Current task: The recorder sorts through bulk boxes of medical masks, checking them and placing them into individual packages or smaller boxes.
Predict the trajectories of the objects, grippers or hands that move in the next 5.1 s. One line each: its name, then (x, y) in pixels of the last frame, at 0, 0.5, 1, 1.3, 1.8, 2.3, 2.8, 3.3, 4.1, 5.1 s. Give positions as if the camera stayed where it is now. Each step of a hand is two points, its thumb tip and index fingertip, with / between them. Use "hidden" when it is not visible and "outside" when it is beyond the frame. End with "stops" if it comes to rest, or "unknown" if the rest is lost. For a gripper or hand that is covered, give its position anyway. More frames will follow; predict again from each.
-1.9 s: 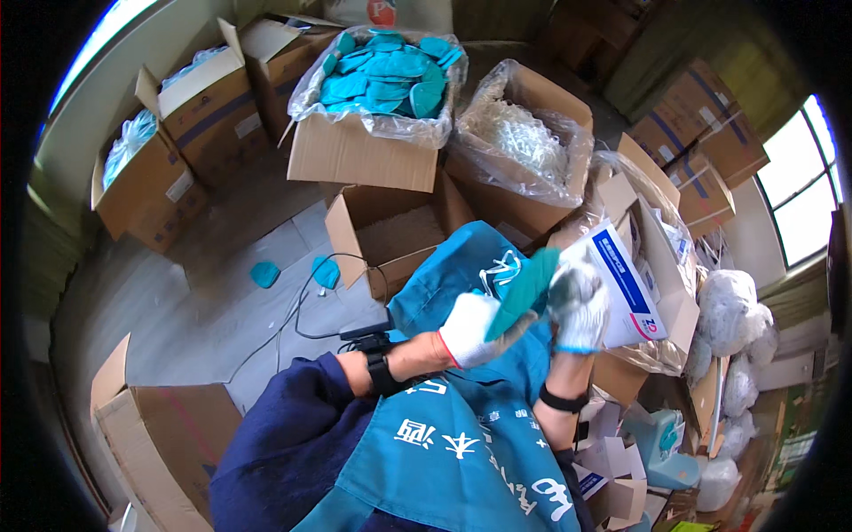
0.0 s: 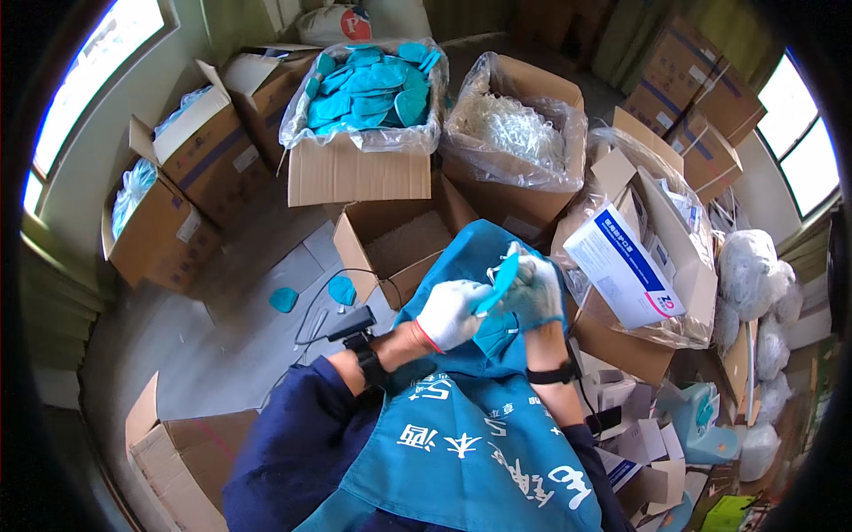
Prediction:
teal folded mask: (499, 283) (425, 249) (391, 107) hidden hidden hidden hidden hidden hidden hidden
bunch of white ear straps: hidden hidden (501, 272) (512, 269) (535, 296) (502, 321) (484, 362) (493, 413) (555, 413) (518, 307)
left hand: (494, 306)/(493, 304) (429, 269)/(435, 266) (382, 144)/(373, 147) (489, 198)/(503, 197) (536, 301)/(533, 321) (477, 336)/(463, 344) (467, 372)/(466, 369) (459, 421)/(440, 409) (370, 301)/(365, 310) (502, 303)/(496, 313)
right hand: (516, 255)/(514, 269) (459, 238)/(446, 240) (510, 264)/(497, 274) (556, 247)/(535, 251) (582, 253)/(565, 248) (570, 305)/(588, 281) (459, 372)/(480, 364) (521, 437)/(527, 441) (595, 399)/(585, 410) (541, 310)/(530, 305)

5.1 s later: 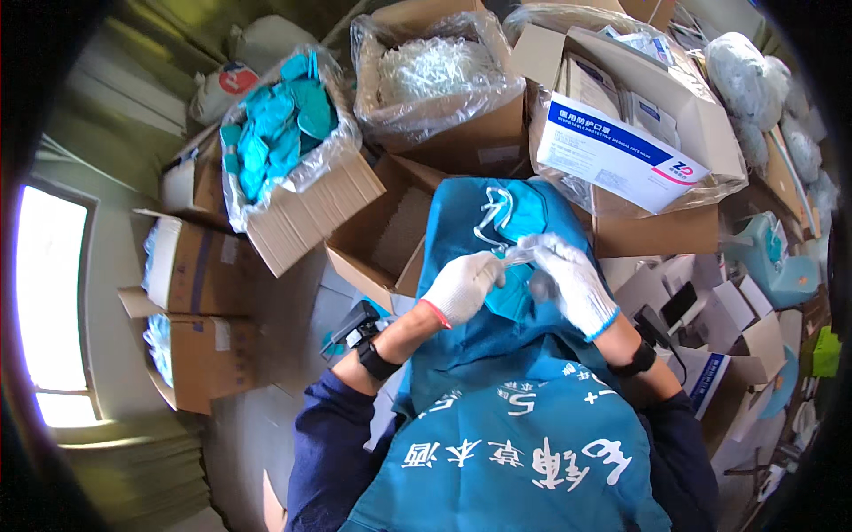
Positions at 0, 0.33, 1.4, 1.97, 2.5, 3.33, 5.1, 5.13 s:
teal folded mask: (519, 210) (519, 210) (551, 187) (531, 208) (515, 248) (480, 224) hidden hidden
bunch of white ear straps: (514, 257) (381, 36) hidden hidden hidden hidden hidden hidden
bunch of white ear straps: hidden hidden hidden hidden (546, 205) hidden (503, 221) (505, 220)
left hand: (495, 262)/(496, 273) (416, 53)/(399, 32) (517, 173)/(512, 161) (513, 211)/(512, 197) (527, 283)/(526, 280) (451, 247)/(465, 251) (405, 147)/(415, 143) (437, 166)/(443, 157)
right hand: (538, 249)/(525, 247) (550, 271)/(537, 274) (575, 243)/(584, 218) (544, 253)/(538, 270) (521, 206)/(520, 212) (505, 233)/(500, 232) (547, 200)/(539, 214) (545, 199)/(536, 213)

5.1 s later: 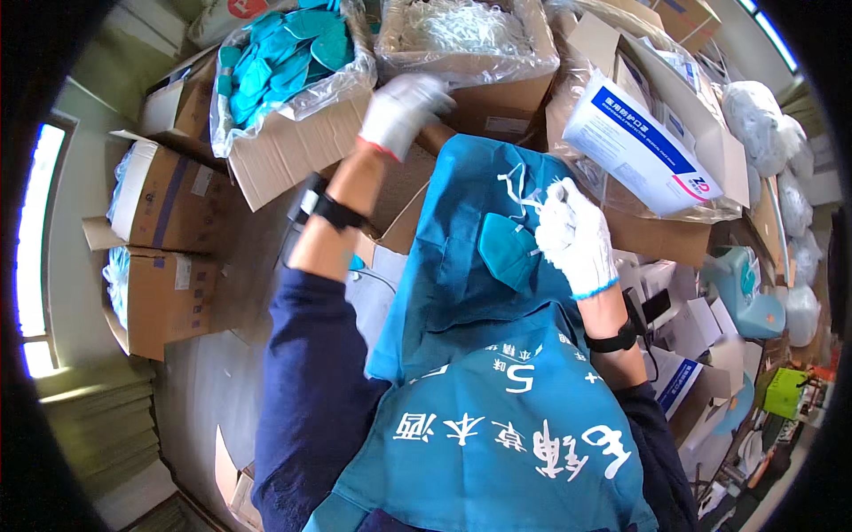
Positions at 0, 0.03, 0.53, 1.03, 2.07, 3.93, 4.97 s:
bunch of white ear straps: (523, 194) (526, 194) (537, 201) (556, 210) hidden (435, 193) hidden
left hand: (433, 98)/(442, 96) (466, 123)/(470, 117) (509, 189)/(502, 187) (512, 200)/(521, 199) (514, 313)/(520, 311) (454, 196)/(463, 204) (492, 233)/(508, 225)
right hand: (570, 183)/(562, 195) (569, 182)/(560, 193) (594, 179)/(587, 191) (608, 182)/(607, 196) (503, 286)/(508, 279) (556, 265)/(536, 254) (543, 284)/(560, 237)

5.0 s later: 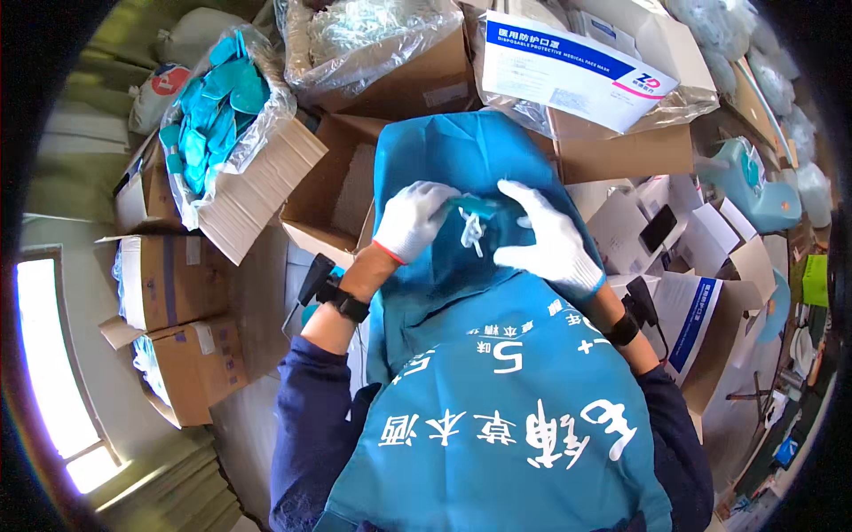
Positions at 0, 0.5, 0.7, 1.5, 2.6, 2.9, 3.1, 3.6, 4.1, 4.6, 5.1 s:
teal folded mask: (477, 217) (469, 150) (450, 156) (366, 214) (372, 174) (404, 208) (425, 245) (201, 100) hidden hidden hidden
bunch of white ear straps: (470, 230) (484, 211) (473, 230) (423, 113) (440, 226) (441, 172) (442, 140) (449, 195) (445, 172) (484, 185) (459, 260)
left hand: (442, 209)/(455, 195) (459, 160)/(460, 149) (445, 166)/(457, 177) (378, 238)/(403, 252) (383, 189)/(384, 183) (418, 223)/(416, 224) (437, 263)/(436, 253) (214, 133)/(226, 127) (423, 163)/(471, 185) (462, 215)/(460, 239) (458, 279)/(458, 276)
right hand: (504, 244)/(509, 190) (506, 197)/(495, 185) (488, 192)/(486, 194) (439, 112)/(418, 120) (420, 179)/(413, 204) (404, 186)/(417, 183) (447, 107)/(438, 117) (459, 158)/(449, 171) (479, 107)/(459, 111) (531, 135)/(516, 135) (443, 282)/(462, 269)

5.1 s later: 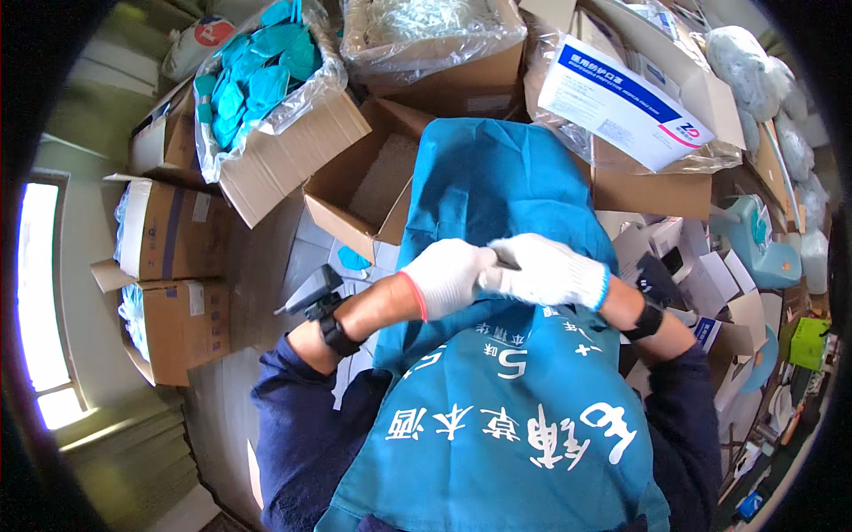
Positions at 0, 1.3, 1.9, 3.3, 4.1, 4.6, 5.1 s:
white mask packet: hidden (607, 38) (607, 38) (622, 41) (516, 210) (524, 205) (521, 231)
left hand: (489, 278)/(489, 276) (503, 204)/(502, 190) outside outside (535, 163)/(530, 147) (513, 206)/(518, 180) (537, 203)/(528, 204)
right hand: (480, 277)/(494, 270) (499, 197)/(486, 194) (563, 223)/(547, 228) (610, 180)/(584, 162) (582, 186)/(589, 124) (556, 189)/(563, 169) (554, 191)/(551, 191)

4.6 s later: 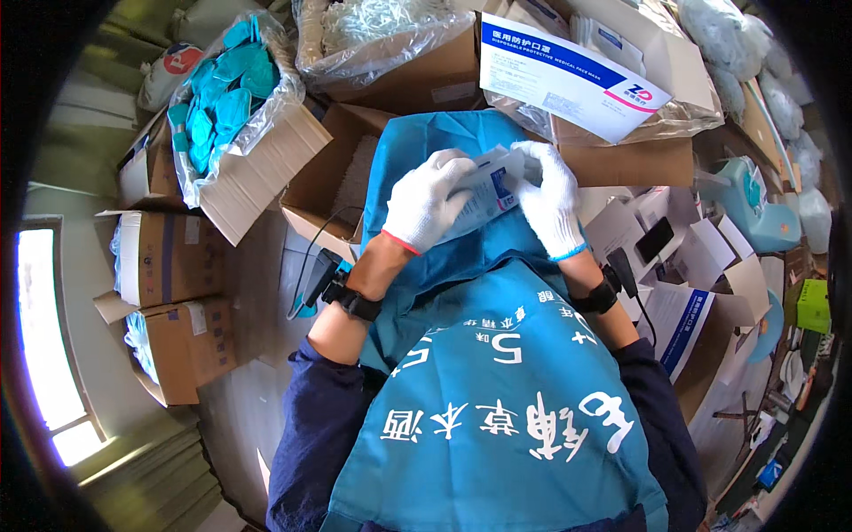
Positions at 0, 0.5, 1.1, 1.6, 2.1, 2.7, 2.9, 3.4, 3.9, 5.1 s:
white mask packet: (482, 193) (482, 220) (477, 218) (470, 246) (488, 254) (427, 180) (452, 183) (469, 211) (497, 239) hidden
teal folded mask: hidden hidden hidden hidden hidden (428, 126) (453, 145) (428, 186) (462, 236) (455, 264)
left hand: (470, 196)/(471, 168) (496, 189)/(487, 192) (462, 212)/(473, 210) (472, 188)/(463, 184) (486, 236)/(500, 231) (359, 170)/(379, 172) (381, 154)/(411, 148) (440, 191)/(452, 172) (451, 214)/(466, 205) (434, 243)/(434, 252)
right hand: (515, 172)/(520, 152) (509, 175)/(509, 175) (471, 167)/(474, 166) (478, 177)/(483, 169) (463, 168)/(468, 170) (485, 207)/(471, 190) (525, 189)/(517, 190) (526, 192)/(518, 180) (540, 206)/(533, 198) (656, 99)/(656, 105)

